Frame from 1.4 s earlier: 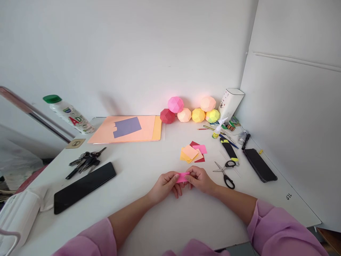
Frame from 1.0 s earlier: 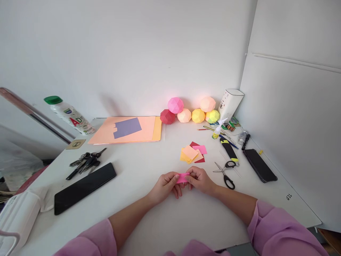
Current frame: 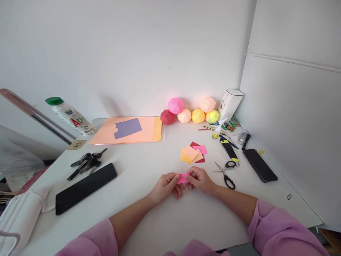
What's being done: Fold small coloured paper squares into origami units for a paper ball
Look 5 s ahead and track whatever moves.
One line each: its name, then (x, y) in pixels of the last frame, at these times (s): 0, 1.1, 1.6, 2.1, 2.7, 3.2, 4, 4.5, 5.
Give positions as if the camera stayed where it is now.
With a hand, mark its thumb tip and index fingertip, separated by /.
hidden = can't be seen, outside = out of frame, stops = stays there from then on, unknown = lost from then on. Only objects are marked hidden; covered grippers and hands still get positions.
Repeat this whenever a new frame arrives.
left hand: (181, 174)/(183, 184) (187, 181)/(183, 185) (186, 180)/(182, 185) (186, 185)/(183, 187) (185, 182)/(182, 185) (182, 179)/(179, 183) (181, 172)/(181, 178) (179, 173)/(179, 180) (178, 172)/(176, 182)
right hand: (186, 177)/(188, 178) (186, 177)/(188, 178) (185, 180)/(186, 178) (188, 186)/(188, 185) (185, 183)/(186, 183) (186, 177)/(185, 179) (185, 180)/(188, 183) stops

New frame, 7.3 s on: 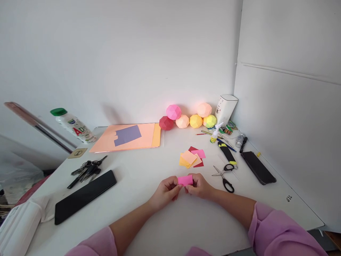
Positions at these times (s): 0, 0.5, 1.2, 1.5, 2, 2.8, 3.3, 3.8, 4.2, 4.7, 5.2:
pink paper square: (185, 181) (182, 177) (183, 179) (185, 179) (184, 183) (180, 181) (180, 179) (183, 176) (183, 175) (179, 173) (175, 173)
left hand: (183, 185)/(177, 190) (180, 181)/(173, 187) (174, 174)/(176, 180) (177, 179)/(181, 179) (180, 180)/(180, 180) (179, 177)/(178, 182) (180, 177)/(178, 184) (183, 183)/(182, 185) (183, 181)/(181, 184) (180, 178)/(178, 181) (174, 177)/(173, 181)
right hand: (187, 189)/(187, 188) (185, 181)/(187, 179) (184, 182)/(188, 185) (184, 182)/(183, 184) (186, 182)/(182, 179) (182, 196)/(180, 184) (183, 188)/(181, 184) (184, 182)/(184, 185) (185, 181)/(185, 177) (177, 177)/(178, 178) (175, 173)/(175, 178)

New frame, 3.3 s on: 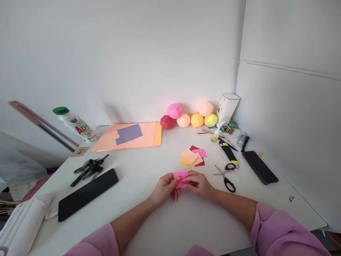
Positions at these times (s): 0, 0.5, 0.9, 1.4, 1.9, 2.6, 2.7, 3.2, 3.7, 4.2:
pink paper square: (181, 178) (184, 175) (184, 174) (180, 172) (176, 172) stops
right hand: (184, 187)/(182, 183) (185, 181)/(185, 184) (186, 180)/(186, 176) (179, 176)/(179, 177) (176, 172)/(176, 177) (179, 172)/(179, 182) (178, 173)/(179, 181) (177, 175)/(177, 180) stops

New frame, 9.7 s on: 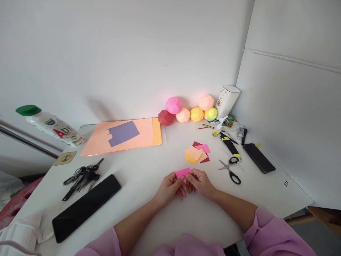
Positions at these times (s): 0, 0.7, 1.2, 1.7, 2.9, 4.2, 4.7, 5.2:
left hand: (186, 176)/(184, 180) (187, 178)/(185, 183) (187, 178)/(184, 184) (187, 181)/(184, 186) (186, 182)/(183, 183) (181, 175)/(174, 175) (179, 172)/(181, 174) (180, 173)/(180, 171)
right hand: (187, 175)/(190, 181) (187, 176)/(189, 182) (187, 177)/(188, 182) (186, 185)/(186, 185) (188, 179)/(189, 181) (189, 176)/(190, 177) stops

